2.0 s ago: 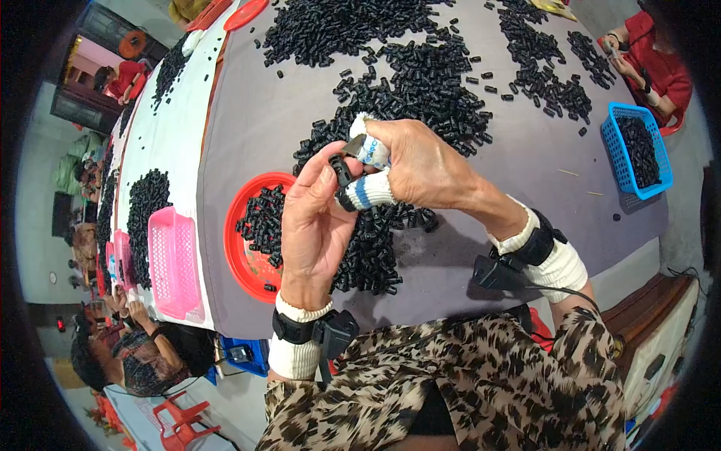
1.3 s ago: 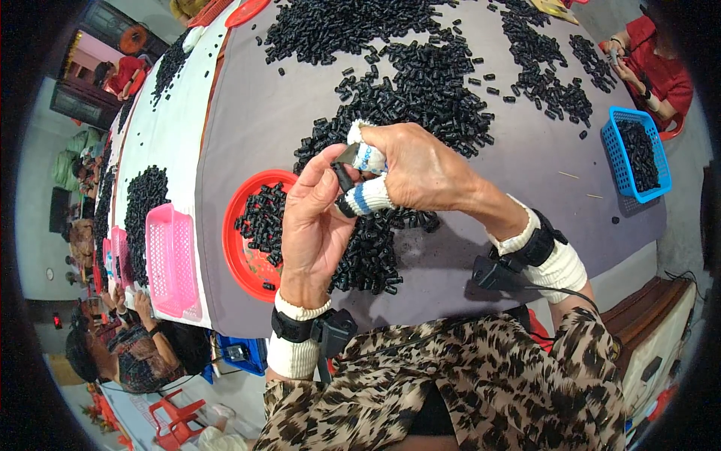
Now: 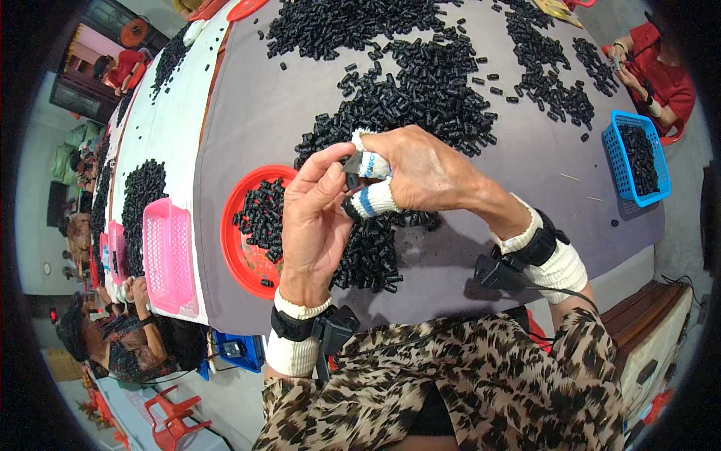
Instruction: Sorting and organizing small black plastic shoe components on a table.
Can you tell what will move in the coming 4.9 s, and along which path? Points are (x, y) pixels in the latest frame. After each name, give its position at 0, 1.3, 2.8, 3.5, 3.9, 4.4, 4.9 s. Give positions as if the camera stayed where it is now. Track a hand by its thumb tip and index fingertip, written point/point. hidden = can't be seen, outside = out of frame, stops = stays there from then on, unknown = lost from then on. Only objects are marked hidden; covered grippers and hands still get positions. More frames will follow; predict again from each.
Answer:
small metal trimming blade: (353, 163) (405, 144) (318, 130) (336, 115) (357, 114) (339, 134) (337, 136)
left hand: (330, 169)/(345, 145) (399, 202)/(392, 192) (307, 172)/(307, 159) (312, 169)/(323, 150) (306, 166)/(319, 134) (308, 166)/(320, 137) (313, 161)/(323, 145)
right hand: (357, 202)/(363, 165) (409, 167)/(422, 161) (327, 158)/(320, 135) (336, 147)/(341, 139) (346, 157)/(353, 134) (331, 189)/(341, 149) (336, 188)/(339, 150)

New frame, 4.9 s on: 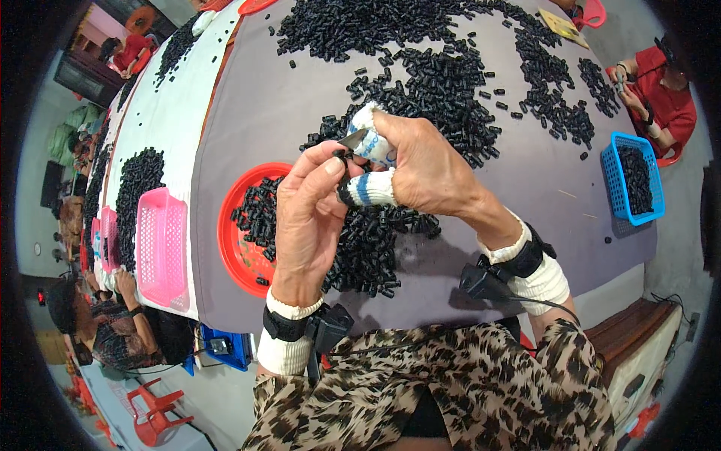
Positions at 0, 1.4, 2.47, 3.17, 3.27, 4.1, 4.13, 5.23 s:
small metal trimming blade: (354, 139) (349, 156) (353, 155) (353, 162) (358, 148) (359, 151) (358, 152) (370, 142)
small black plastic piece: (342, 166) (346, 175) (348, 176) (349, 180) (343, 169) (353, 174) (353, 175) (353, 165)
left hand: (328, 162)/(338, 147) (322, 161)/(340, 141) (323, 163)/(341, 142) (323, 162)/(341, 143) (317, 160)/(339, 139) (327, 159)/(344, 141) (328, 160)/(344, 142) (330, 154)/(349, 135)
right hand: (349, 191)/(353, 153) (350, 203)/(359, 173) (348, 201)/(367, 171) (346, 202)/(363, 172) (348, 200)/(364, 170) (355, 201)/(367, 166) (355, 201)/(367, 166) (356, 197)/(372, 163)

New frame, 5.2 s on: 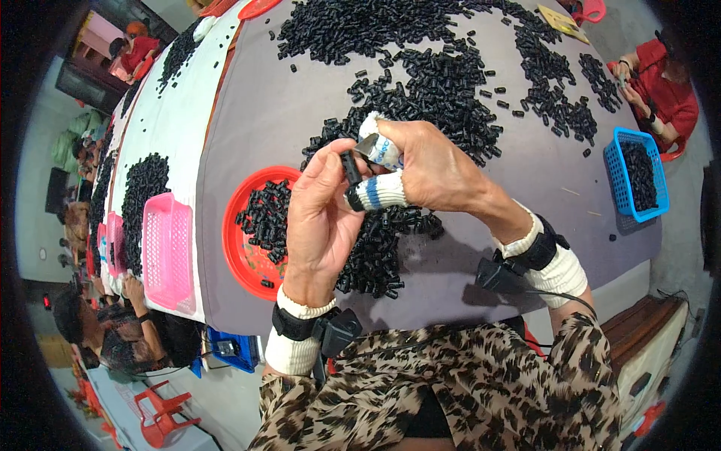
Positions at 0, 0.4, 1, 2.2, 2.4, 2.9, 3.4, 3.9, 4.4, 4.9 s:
small metal trimming blade: (367, 144) (365, 142) (352, 158) (357, 154) (365, 151) (369, 153) (383, 153) (419, 152) (427, 160) (422, 167)
small black plastic piece: (350, 168) (349, 168) (348, 177) (350, 174) (352, 175) (353, 172) (295, 198) hidden hidden hidden
left hand: (327, 157)/(346, 139) (334, 163)/(346, 136) (328, 176)/(338, 147) (338, 169)/(346, 145) (338, 168)/(350, 146) (346, 178)/(352, 153) (283, 188)/(295, 176) (317, 208)/(317, 201) (388, 189)/(377, 180) (386, 200)/(380, 188)
right hand: (354, 200)/(370, 165) (355, 194)/(370, 162) (356, 207)/(366, 171) (352, 197)/(369, 170) (357, 192)/(371, 168) (358, 194)/(371, 168) (374, 188)/(389, 168) (415, 170)/(422, 172) (429, 179)/(434, 176) (425, 188)/(430, 185)

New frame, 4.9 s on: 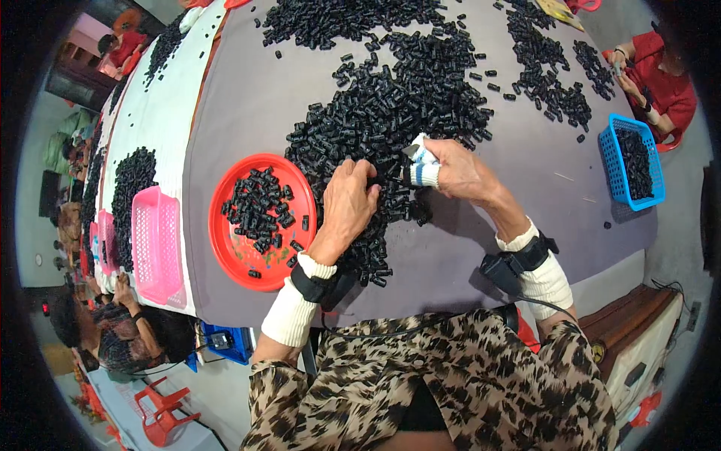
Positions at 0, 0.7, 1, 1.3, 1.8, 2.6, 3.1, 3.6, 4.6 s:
small metal trimming blade: (410, 151) (368, 148) (369, 137) (347, 149) (337, 155) (339, 148) (325, 128) (312, 139) (315, 148)
small black plastic piece: hidden (349, 164) (343, 161) (324, 159) (315, 165) (318, 154) (308, 155) (310, 163) (316, 169)
left hand: (374, 185)/(368, 173) (346, 176)/(343, 157) (340, 174)/(334, 150) (316, 164)/(316, 136) (302, 172)/(306, 136) (300, 154)/(311, 124) (281, 154)/(299, 123) (284, 153)/(303, 127) (299, 154)/(310, 132)
right hand: (413, 172)/(418, 169) (370, 171)/(373, 157) (358, 168)/(364, 150) (342, 177)/(346, 155) (336, 180)/(343, 156) (331, 175)/(341, 147) (314, 192)/(333, 147) (310, 196)/(337, 151) (319, 188)/(339, 159)

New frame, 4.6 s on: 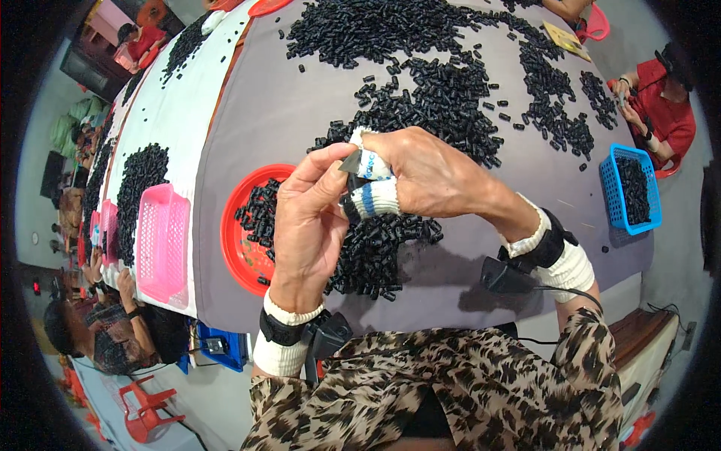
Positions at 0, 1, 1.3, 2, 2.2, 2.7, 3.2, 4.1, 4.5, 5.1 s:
small metal trimming blade: (351, 162) (360, 157) (358, 157) (362, 162) (360, 163) (364, 169) (364, 175) (359, 172) (361, 166) (363, 180)
small black plastic piece: (351, 182) (357, 177) (357, 178) (360, 183) (359, 184) (363, 189) (362, 191) (355, 188) (358, 187) (361, 195)
left hand: (337, 167)/(348, 147) (334, 170)/(353, 143) (334, 170)/(351, 142) (335, 165)/(350, 147) (338, 166)/(353, 148) (344, 166)/(354, 152) (345, 167)/(358, 154) (332, 176)/(347, 151) (335, 172)/(351, 155) (346, 172)/(359, 159)
right hand: (355, 199)/(371, 175) (361, 202)/(382, 173) (359, 202)/(378, 175) (362, 203)/(382, 174) (363, 205)/(381, 175) (364, 210)/(382, 181) (365, 208)/(380, 180) (362, 214)/(378, 180) (364, 210)/(380, 180) (367, 212)/(385, 185)

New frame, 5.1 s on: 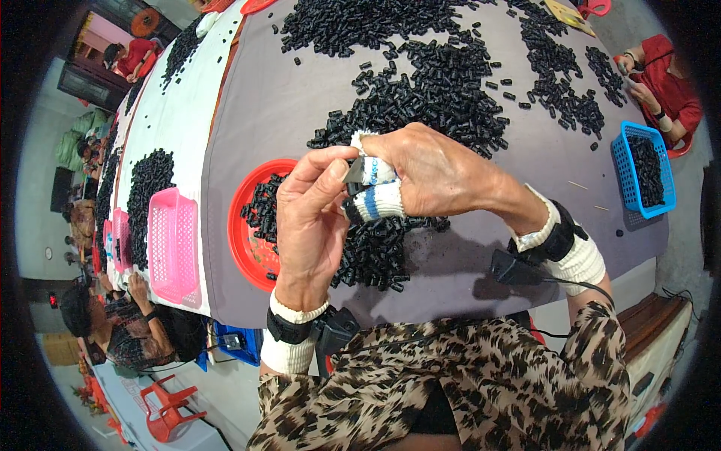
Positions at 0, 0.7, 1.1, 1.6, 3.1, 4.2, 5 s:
small metal trimming blade: (355, 171) (363, 148) (360, 146) (353, 159) (352, 151) (339, 157) (415, 131)
small black plastic piece: (353, 187) (349, 164) (350, 170) (350, 180) (345, 174) (332, 176) hidden
left hand: (335, 164)/(349, 150) (348, 168)/(347, 142) (328, 160)/(345, 139) (328, 168)/(342, 144) (328, 171)/(339, 148) (317, 179)/(329, 153) (274, 201)/(270, 188)
right hand: (360, 204)/(379, 175) (359, 198)/(372, 165) (356, 198)/(371, 161) (356, 199)/(377, 171) (350, 195)/(366, 165) (341, 202)/(358, 171) (402, 161)/(420, 155)

